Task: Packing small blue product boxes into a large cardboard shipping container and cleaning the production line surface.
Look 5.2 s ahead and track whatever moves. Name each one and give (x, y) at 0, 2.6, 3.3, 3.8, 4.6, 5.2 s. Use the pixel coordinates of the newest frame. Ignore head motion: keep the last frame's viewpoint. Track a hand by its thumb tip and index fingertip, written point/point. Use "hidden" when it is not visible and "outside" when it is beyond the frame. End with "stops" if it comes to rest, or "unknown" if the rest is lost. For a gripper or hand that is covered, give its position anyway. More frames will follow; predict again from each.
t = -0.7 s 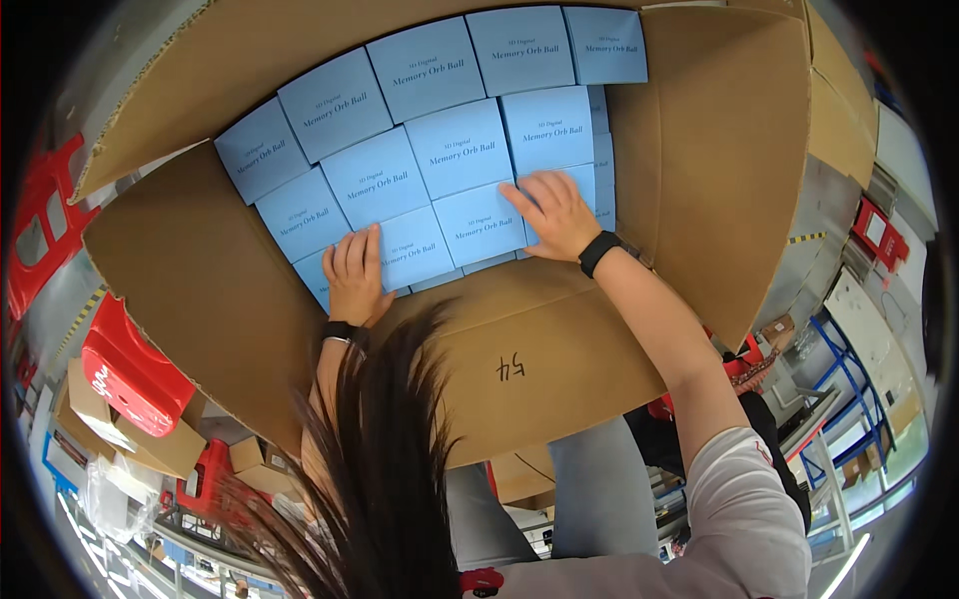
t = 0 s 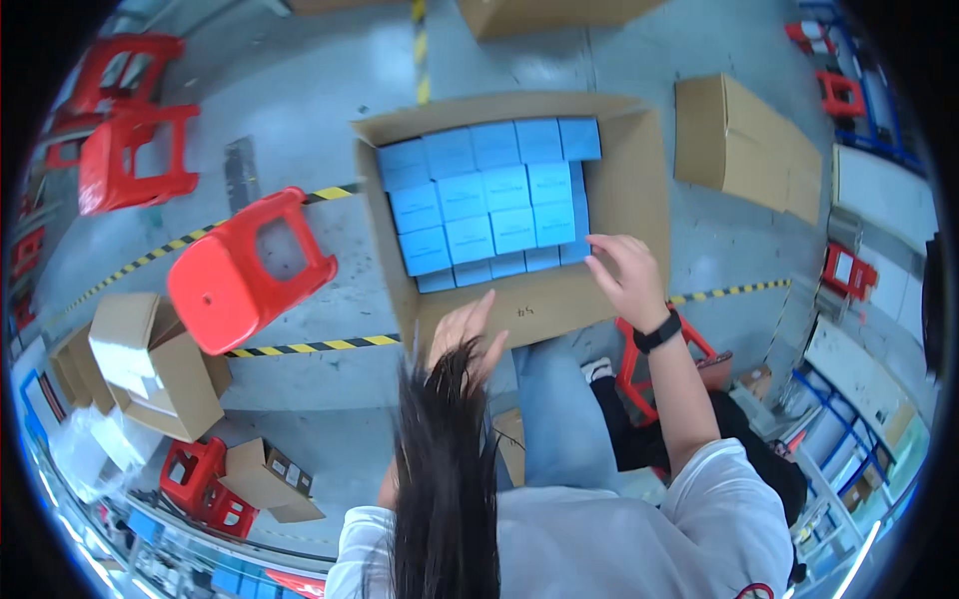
small blue product box: hidden (158, 594) (152, 529) (154, 530) (246, 586) (263, 561)
small blue product box: hidden (153, 595) (151, 517) (151, 516) (228, 564) outside
left hand: (488, 334)/(473, 296) outside (153, 515)/(156, 530) (156, 515)/(157, 531) (233, 560)/(268, 589) (248, 527)/(271, 544)
right hand: (588, 271)/(592, 237) (142, 588)/(145, 591) (143, 506)/(152, 527) (146, 508)/(154, 526) (216, 560)/(243, 579) outside

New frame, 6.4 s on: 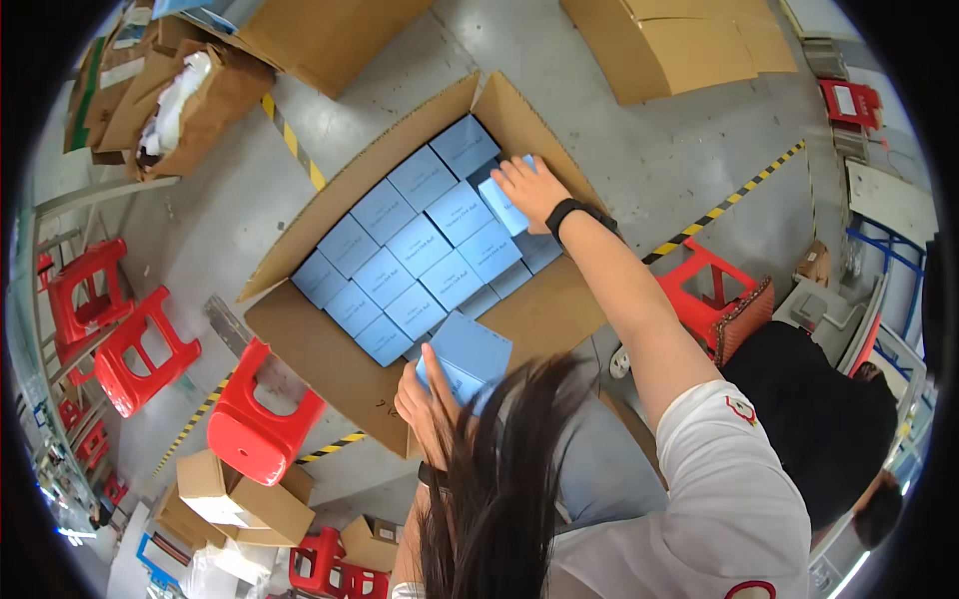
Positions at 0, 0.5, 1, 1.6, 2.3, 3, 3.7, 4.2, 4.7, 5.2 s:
small blue product box: (468, 359) (474, 340) (486, 313) (564, 242) (526, 229) (535, 233) stops
left hand: (460, 384)/(420, 348) (492, 367)/(437, 318) (507, 338)/(458, 288) (561, 266)/(559, 206) (530, 247)/(526, 199) unknown
right hand: (534, 220)/(498, 172) (521, 198)/(490, 168) (516, 191)/(493, 163) (628, 264)/(625, 243) (623, 291)/(620, 268) (770, 557)/(816, 510) outside outside outside unknown

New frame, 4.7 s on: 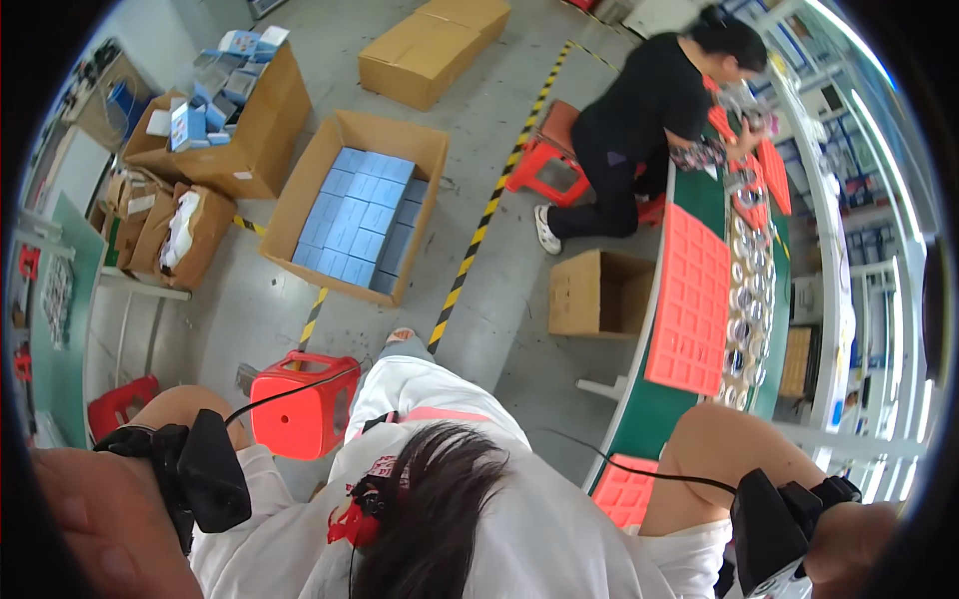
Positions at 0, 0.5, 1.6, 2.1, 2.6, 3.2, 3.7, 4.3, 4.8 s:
white glove: hidden hidden (624, 572) (624, 572) (624, 572) (624, 572) (624, 572) (636, 532) (620, 550)
crumpled white tissue: hidden hidden (582, 566) (582, 566) (582, 566) (573, 559) (613, 541) hidden hidden
folded white tissue: hidden hidden (592, 578) (592, 578) (592, 578) (584, 566) (584, 563) (585, 563) outside
left hand: (179, 572)/(147, 567) (67, 427)/(45, 390) unknown

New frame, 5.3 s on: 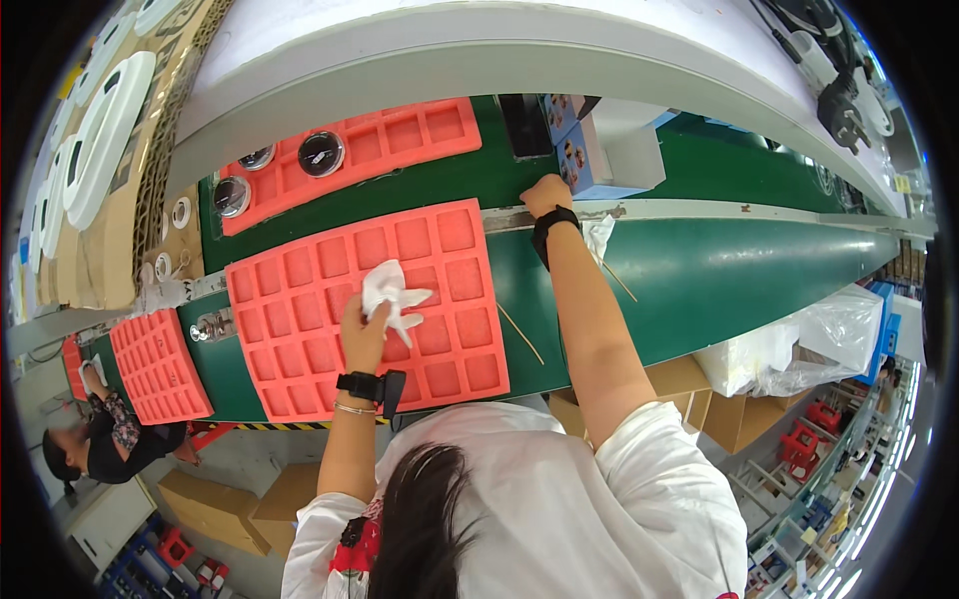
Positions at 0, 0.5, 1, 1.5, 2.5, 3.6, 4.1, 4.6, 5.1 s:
white glove: (393, 298) (363, 313) (364, 316) (380, 292) (451, 353) (466, 388) (459, 397) (479, 404) (458, 322)
left hand: (385, 304)/(381, 297) (343, 307)/(351, 299) (344, 311)/(351, 302) (359, 287)/(367, 272) (425, 363)/(414, 350) (447, 399)/(440, 388) (440, 401)/(438, 393) (460, 406)/(457, 399) (448, 334)/(437, 329)
right hand: (522, 190)/(532, 190) (484, 232)/(483, 229) (525, 160)/(529, 165) (443, 321)/(441, 320) (619, 139)/(617, 135) (634, 152)/(635, 148) (653, 178)/(654, 177) (627, 217)/(632, 199) (611, 241)/(619, 210)

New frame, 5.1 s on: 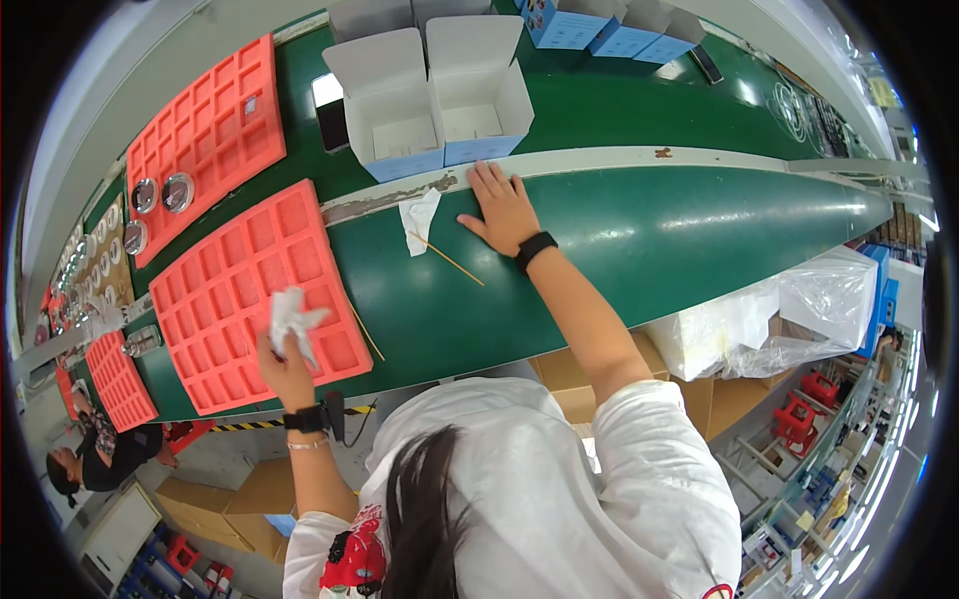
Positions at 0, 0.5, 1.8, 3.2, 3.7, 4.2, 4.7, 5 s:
white glove: (295, 322) (274, 294) stops
folded white tissue: (418, 219) (414, 204) (374, 237) (360, 243) stops
thin wooden stick: (450, 261) (458, 268) (402, 295) (365, 284) stops
left hand: (289, 334)/(283, 329) (439, 244)/(432, 209) (384, 275)/(370, 240) (492, 313)/(499, 258) (522, 284)/(541, 233) (466, 315)/(466, 254) (477, 335)/(487, 275) unknown
right hand: (468, 216)/(474, 179) (473, 208)/(467, 176) (499, 274)/(489, 215) (530, 245)/(534, 186) (699, 212)/(729, 196) (623, 254)/(635, 202) (597, 265)/(619, 214) (584, 328)/(624, 280)

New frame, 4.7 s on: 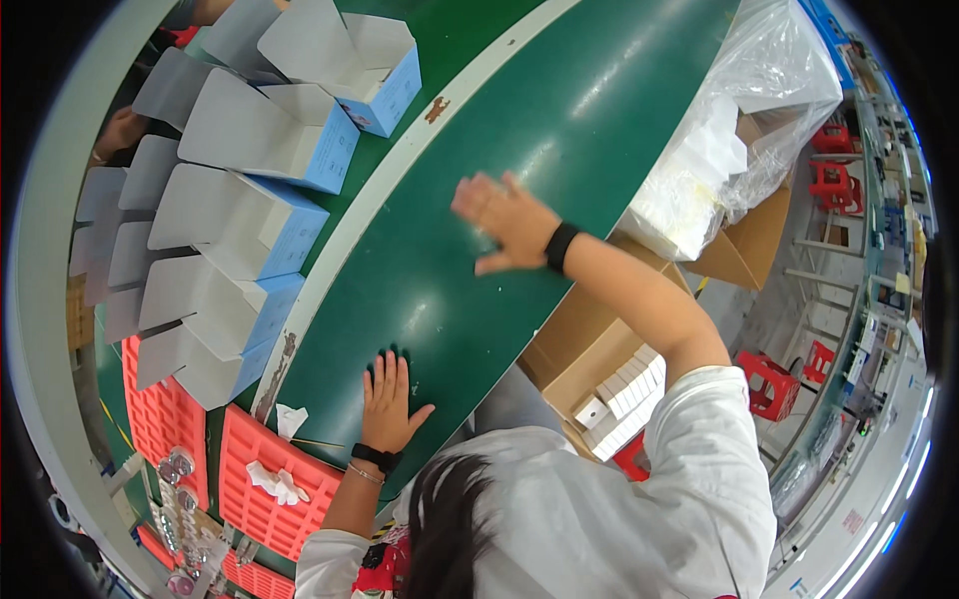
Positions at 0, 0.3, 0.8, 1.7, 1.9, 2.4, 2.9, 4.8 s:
right hand: (482, 272)/(461, 204) (511, 345)/(516, 268) (420, 396)/(419, 340) (471, 468)/(426, 425) (416, 388)/(367, 340) (493, 464)/(433, 455) (479, 472)/(427, 470) (430, 437)/(396, 410)

